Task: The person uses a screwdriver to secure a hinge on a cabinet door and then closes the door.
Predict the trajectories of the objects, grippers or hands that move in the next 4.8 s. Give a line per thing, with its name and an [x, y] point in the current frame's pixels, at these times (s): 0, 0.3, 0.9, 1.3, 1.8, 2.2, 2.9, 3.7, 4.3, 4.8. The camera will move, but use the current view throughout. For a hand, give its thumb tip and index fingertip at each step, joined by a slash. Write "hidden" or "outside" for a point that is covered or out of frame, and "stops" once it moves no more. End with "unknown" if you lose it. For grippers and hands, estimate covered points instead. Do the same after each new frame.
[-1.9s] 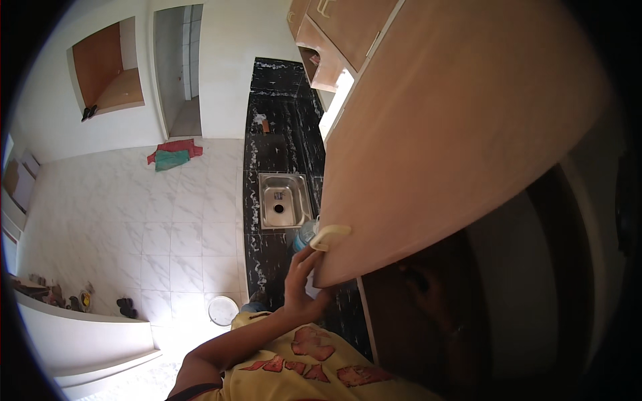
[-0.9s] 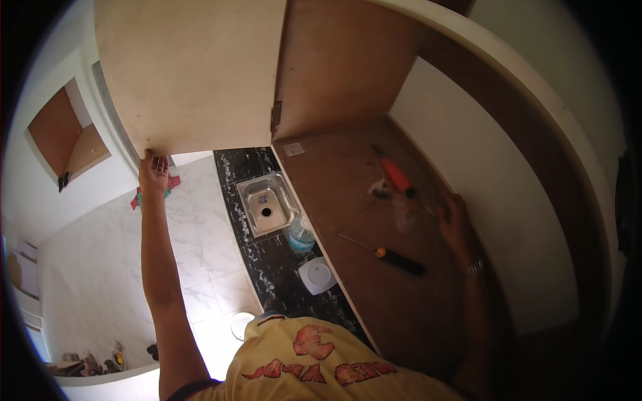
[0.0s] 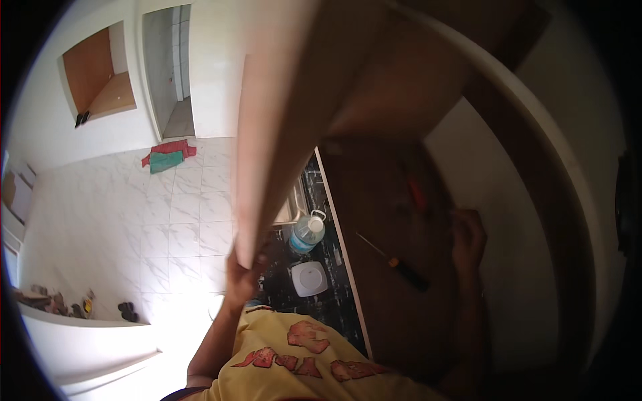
wooden cabinet door: [286, 105] [438, 109] [400, 148] [369, 145] [380, 125] [376, 130] [389, 125] [385, 127] stops
short yellow pencil: hidden hidden hidden [391, 189] [337, 120] [305, 127] [303, 134] [302, 135] [303, 134] [296, 126]
left hand: [258, 254]/[250, 227] [336, 283]/[314, 234] [359, 277]/[367, 255] [366, 278]/[362, 254] [372, 282]/[369, 255] [373, 280]/[367, 253] [390, 294]/[375, 261] [387, 294]/[372, 261] [390, 294]/[374, 261] [380, 287]/[372, 259]
right hand: [458, 219]/[457, 211] [439, 267]/[441, 220] [515, 250]/[510, 227] [438, 198]/[446, 151] [364, 109]/[365, 103] [318, 118]/[320, 116] [310, 125]/[311, 124] [309, 126]/[311, 125] [310, 125]/[312, 125] [306, 123]/[304, 121]

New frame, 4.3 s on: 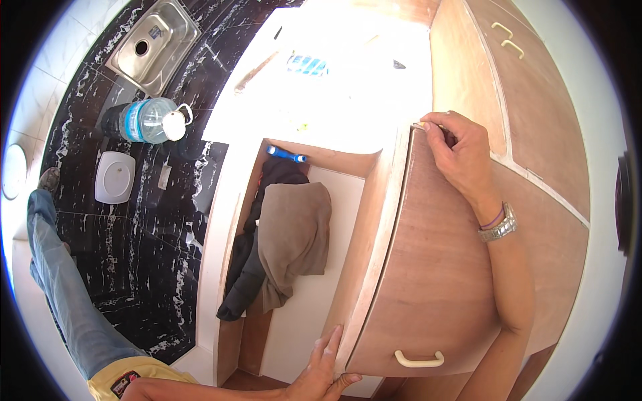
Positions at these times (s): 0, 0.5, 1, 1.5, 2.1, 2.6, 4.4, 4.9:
wooden cabinet door: [476, 256] [478, 260] [515, 261] [546, 279] [547, 276] [538, 275] [465, 262] [507, 250]
short yellow pencil: [421, 124] [433, 110] [585, 237] [572, 287] [568, 301] [566, 298] hidden outside
left hand: [355, 375]/[334, 331] [360, 374]/[331, 325] [344, 387]/[353, 368] [313, 336]/[314, 305] [321, 336]/[314, 297] [296, 315]/[304, 276] [339, 367]/[334, 299] [333, 344]/[388, 321]
right hand: [431, 126]/[427, 122] [437, 121]/[434, 111] [573, 259]/[577, 249] [565, 294]/[569, 291] [561, 308]/[568, 303] [560, 305]/[567, 300] unknown

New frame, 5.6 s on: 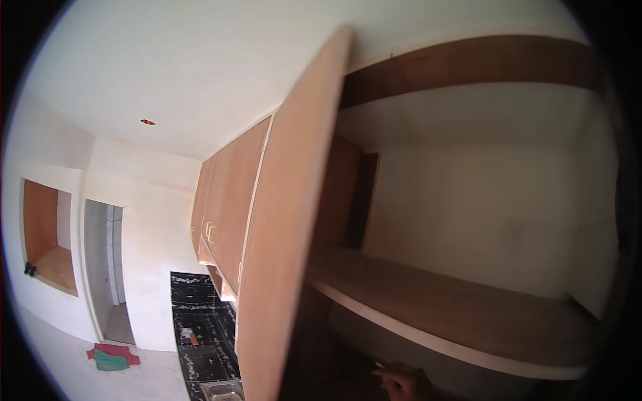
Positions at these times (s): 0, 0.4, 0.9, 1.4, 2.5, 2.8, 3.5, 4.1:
wooden cabinet door: [286, 221] [176, 210] [178, 221] [190, 243] [196, 248] [196, 253] [200, 265] [199, 263]
black and yellow screwdriver: outside outside outside outside [266, 354] [259, 351] [260, 352] [259, 347]
short yellow pencil: [381, 366] [368, 375] [371, 384] [384, 399] [373, 393] stops
left hand: outside [150, 385]/[151, 378] [151, 321]/[157, 321] [169, 316]/[179, 317] [208, 333]/[220, 326] stops
right hand: [384, 378]/[379, 370] [376, 379]/[374, 373] [375, 388]/[375, 384] outside/[387, 396] [275, 370]/[279, 361] [265, 365]/[269, 359] [271, 363]/[267, 362] [265, 356]/[265, 356]

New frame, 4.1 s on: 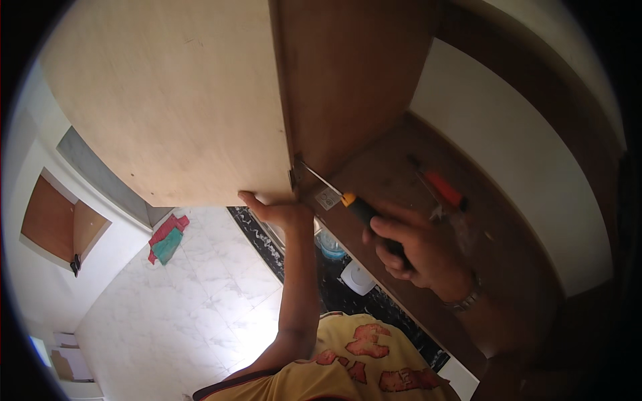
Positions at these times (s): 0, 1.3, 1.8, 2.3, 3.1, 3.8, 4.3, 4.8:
wooden cabinet door: [176, 85] [179, 76] [182, 79] [182, 84] [179, 80] [176, 83] [195, 83] [195, 81]
black and yellow screwdriver: [350, 200] [352, 202] [355, 199] [357, 200] [349, 209] [368, 164] [323, 156] [322, 147]
left hand: [239, 194]/[252, 167] [240, 193]/[249, 170] [244, 191]/[255, 168] [244, 191]/[255, 170] [242, 191]/[254, 168] [239, 192]/[250, 167] [244, 190]/[255, 170] [312, 173]/[244, 179]
right hand: [373, 222]/[359, 208] [378, 225]/[366, 208] [379, 219]/[366, 206] [378, 231]/[369, 205] [368, 234]/[362, 216] [350, 183]/[350, 166] [307, 168]/[310, 157] [306, 162]/[310, 156]

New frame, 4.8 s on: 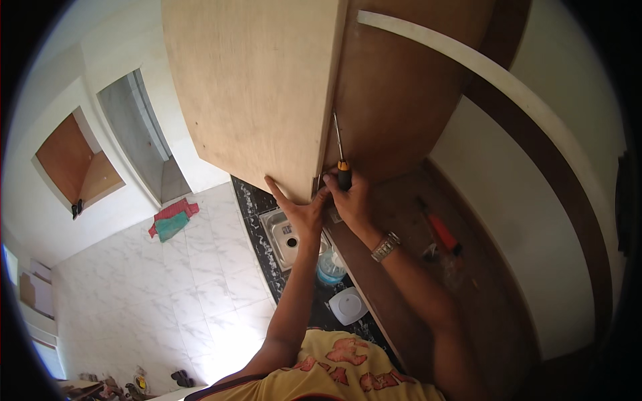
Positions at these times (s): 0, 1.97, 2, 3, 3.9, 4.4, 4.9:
wooden cabinet door: [251, 80] [264, 96] [260, 95] [271, 81] [269, 82] [267, 83] [263, 81]
black and yellow screwdriver: [343, 166] [359, 216] [358, 215] [365, 216] stops
right hand: [326, 176]/[331, 173] [376, 240]/[373, 208] [379, 241]/[376, 211] [385, 245]/[378, 226] [381, 239]/[381, 219] [383, 246]/[390, 224] [384, 247]/[389, 227]

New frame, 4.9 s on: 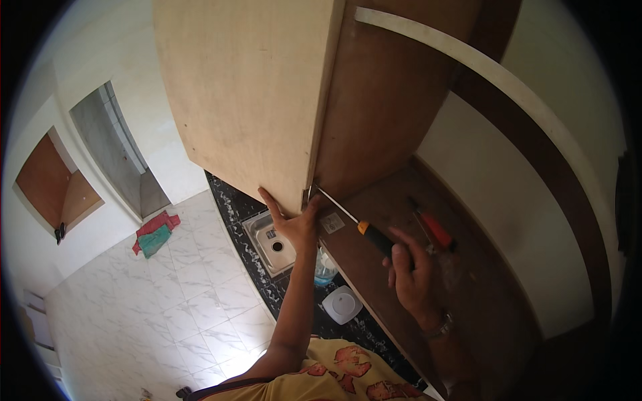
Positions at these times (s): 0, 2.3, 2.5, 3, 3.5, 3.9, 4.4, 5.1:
wooden cabinet door: [244, 85] hidden hidden hidden [218, 85] [245, 69] [249, 84] [238, 96]
black and yellow screwdriver: [364, 229] [340, 303] [342, 298] [343, 301] [348, 296] [356, 287] [391, 246] [364, 234]
left hand: [319, 195]/[260, 188] [321, 266]/[268, 239] [328, 264]/[278, 236] [312, 205]/[254, 186] [318, 185]/[256, 178] [322, 188]/[260, 180] [317, 194]/[256, 187] [317, 195]/[252, 190]
right hand: [387, 257]/[390, 236] [341, 306]/[341, 301] [340, 301]/[341, 297] [346, 304]/[347, 302] [315, 301]/[316, 300] [261, 328]/[255, 324] [404, 296]/[394, 262] [387, 265]/[381, 238]

